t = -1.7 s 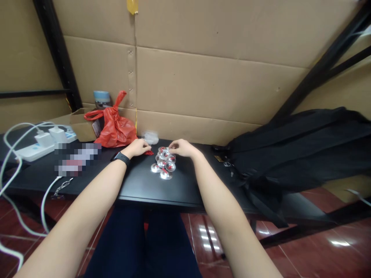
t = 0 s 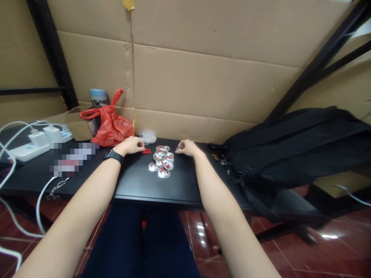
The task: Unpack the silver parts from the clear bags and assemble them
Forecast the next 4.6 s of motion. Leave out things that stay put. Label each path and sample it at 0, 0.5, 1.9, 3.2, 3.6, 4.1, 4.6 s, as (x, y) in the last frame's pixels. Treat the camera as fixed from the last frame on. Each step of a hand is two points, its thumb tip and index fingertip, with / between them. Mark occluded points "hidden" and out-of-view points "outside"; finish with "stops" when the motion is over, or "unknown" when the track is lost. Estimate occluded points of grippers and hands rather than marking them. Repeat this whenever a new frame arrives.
silver metal disc: (162, 153) (164, 151) (178, 149) hidden hidden hidden hidden
silver metal disc: hidden hidden (161, 153) (161, 143) (157, 140) (171, 139) (179, 151)
left hand: (170, 150)/(169, 151) (176, 148)/(177, 149) (172, 150)/(173, 150) (182, 145)/(182, 147) (181, 140)/(182, 140) (175, 147)/(174, 148) (172, 149)/(172, 148)
right hand: (201, 154)/(204, 150) (189, 152)/(185, 152) (201, 153)/(203, 149) (187, 150)/(186, 140) (180, 147)/(180, 139) (191, 146)/(193, 138) (202, 154)/(204, 150)

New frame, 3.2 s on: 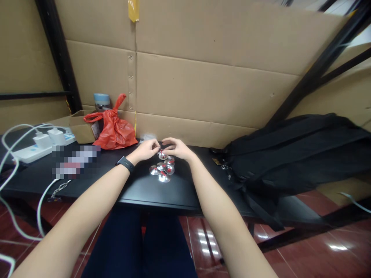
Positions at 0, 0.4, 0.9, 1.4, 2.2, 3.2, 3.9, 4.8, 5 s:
silver metal disc: (163, 146) (159, 143) (172, 142) (180, 154) hidden hidden hidden hidden hidden
silver metal disc: (169, 161) (169, 161) (169, 161) (169, 161) (169, 161) (169, 161) (169, 159) (159, 144) (180, 145)
left hand: (183, 149)/(184, 150) (183, 143)/(184, 144) (176, 150)/(175, 151) (173, 152)/(173, 152) (182, 155)/(185, 155) (166, 150)/(165, 151) (174, 149)/(173, 151) (181, 147)/(180, 148) (173, 150)/(173, 151)
right hand: (188, 154)/(187, 143) (181, 151)/(182, 142) (192, 149)/(194, 142) (203, 157)/(205, 153) (190, 156)/(185, 156) unknown

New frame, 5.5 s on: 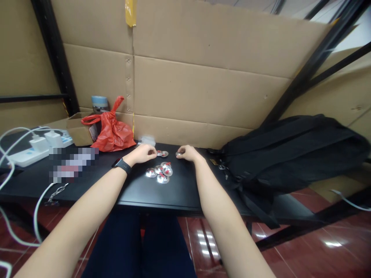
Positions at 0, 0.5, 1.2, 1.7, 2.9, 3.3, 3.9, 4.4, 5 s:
silver metal disc: (165, 166) (166, 165) (160, 148) (156, 144) (179, 154) hidden hidden hidden hidden
silver metal disc: (159, 153) (159, 153) (159, 153) (159, 153) (159, 153) (158, 153) (153, 142) (155, 142) (178, 152)
left hand: (181, 156)/(181, 157) (182, 157)/(182, 158) (184, 149)/(184, 148) (181, 146)/(181, 146) (167, 153)/(172, 155) (169, 151)/(174, 153) (180, 146)/(179, 146) (180, 146)/(179, 147) (167, 154)/(166, 155)
right hand: (202, 158)/(203, 154) (192, 166)/(194, 166) (183, 147)/(185, 150) (181, 144)/(183, 147) (202, 157)/(203, 154) (184, 156)/(181, 155) (181, 149)/(178, 144) (179, 151)/(179, 142) (201, 156)/(201, 152)

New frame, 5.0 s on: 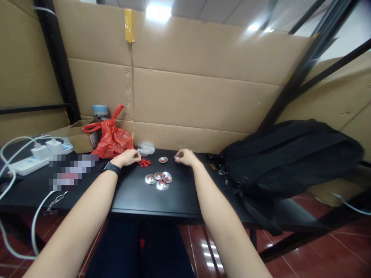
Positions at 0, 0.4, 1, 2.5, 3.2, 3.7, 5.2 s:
silver metal disc: (163, 160) (163, 160) (160, 156) (179, 160) hidden hidden hidden
silver metal disc: (158, 176) (158, 176) (158, 176) (158, 176) (158, 172) (157, 153) hidden
left hand: (167, 160)/(165, 161) (170, 154)/(171, 157) (179, 155)/(182, 156) (169, 157)/(166, 160) (171, 155)/(169, 158) (180, 154)/(181, 155) (191, 175)/(190, 176)
right hand: (201, 162)/(201, 158) (198, 163)/(196, 157) (188, 157)/(187, 157) (206, 155)/(204, 156) (185, 170)/(186, 170) (181, 150)/(184, 153) (199, 158)/(199, 156)

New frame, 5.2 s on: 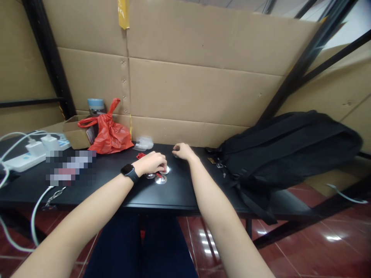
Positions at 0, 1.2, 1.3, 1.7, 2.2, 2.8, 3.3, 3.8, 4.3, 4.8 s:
silver metal disc: (165, 169) (148, 164) (148, 164) (152, 161) (154, 148) (176, 154) stops
silver metal disc: (150, 175) (150, 175) (150, 175) (150, 175) (150, 175) (150, 175) (150, 175) (150, 175) (150, 169) (150, 149)
left hand: (189, 169)/(188, 171) (173, 159)/(178, 160) (172, 161)/(176, 162) (176, 162)/(178, 163) (175, 146)/(176, 145) (161, 155)/(164, 154) (160, 157)/(161, 159) (169, 157)/(172, 158) (167, 151)/(169, 151) (176, 151)/(176, 151)
right hand: (198, 153)/(198, 151) (183, 158)/(181, 156) (183, 159)/(180, 157) (180, 165)/(177, 157) (180, 150)/(181, 148) (202, 151)/(201, 152) (205, 155)/(205, 155) (200, 152)/(198, 150) (175, 167)/(176, 166) (174, 147)/(178, 148)

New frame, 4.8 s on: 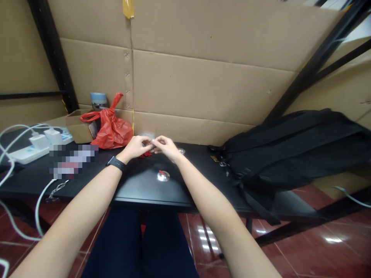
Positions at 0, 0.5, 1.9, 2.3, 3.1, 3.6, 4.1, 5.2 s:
silver metal disc: (152, 144) (173, 143) hidden hidden hidden hidden hidden hidden
silver metal disc: (163, 176) (163, 176) (160, 171) (160, 170) (157, 151) (154, 141) (159, 140) (178, 148)
left hand: (178, 147)/(178, 147) (163, 153)/(164, 153) (184, 171)/(186, 166) (189, 168)/(193, 165) (181, 148)/(183, 147) (179, 144)/(179, 144) (174, 143)/(174, 146) (174, 151)/(174, 150)
right hand: (176, 142)/(180, 144) (194, 147)/(198, 143) (188, 157)/(187, 154) (189, 155)/(187, 152) (181, 160)/(179, 151) (180, 146)/(179, 137) (182, 144)/(182, 137) (202, 152)/(201, 146)

